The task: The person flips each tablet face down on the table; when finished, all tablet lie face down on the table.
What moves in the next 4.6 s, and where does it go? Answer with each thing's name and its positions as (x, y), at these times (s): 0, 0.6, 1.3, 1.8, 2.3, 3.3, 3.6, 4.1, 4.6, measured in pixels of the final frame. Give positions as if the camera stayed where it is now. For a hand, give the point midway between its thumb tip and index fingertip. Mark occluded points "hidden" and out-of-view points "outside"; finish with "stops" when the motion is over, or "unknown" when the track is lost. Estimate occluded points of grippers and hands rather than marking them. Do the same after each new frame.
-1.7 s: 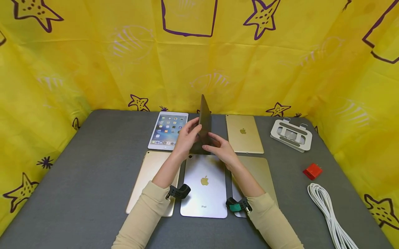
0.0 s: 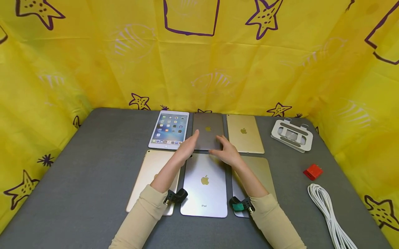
small gold tablet with white front: (170, 129) (170, 129) (170, 129) (171, 129) (171, 129) (178, 123) (183, 121) stops
left hand: (194, 132) (186, 131) (155, 134) (154, 134) (154, 134) (169, 135) (175, 133) (175, 132) (175, 119)
right hand: (211, 144) (205, 138) (180, 141) (179, 138) (180, 137) (182, 131) (183, 126) (179, 124) (178, 125)

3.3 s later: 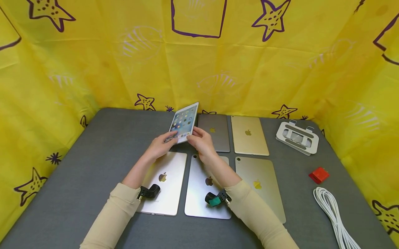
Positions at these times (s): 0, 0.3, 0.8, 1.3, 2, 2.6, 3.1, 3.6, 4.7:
small gold tablet with white front: (183, 124) (188, 122) (188, 121) (188, 121) (184, 119) (180, 119) (174, 121) (172, 126) hidden
left hand: (174, 135) (180, 134) (180, 132) (181, 120) (180, 121) (169, 117) (155, 120) (151, 127) unknown
right hand: (187, 132) (188, 127) (184, 125) (183, 125) (178, 129) (175, 138) (175, 141) (176, 142) unknown

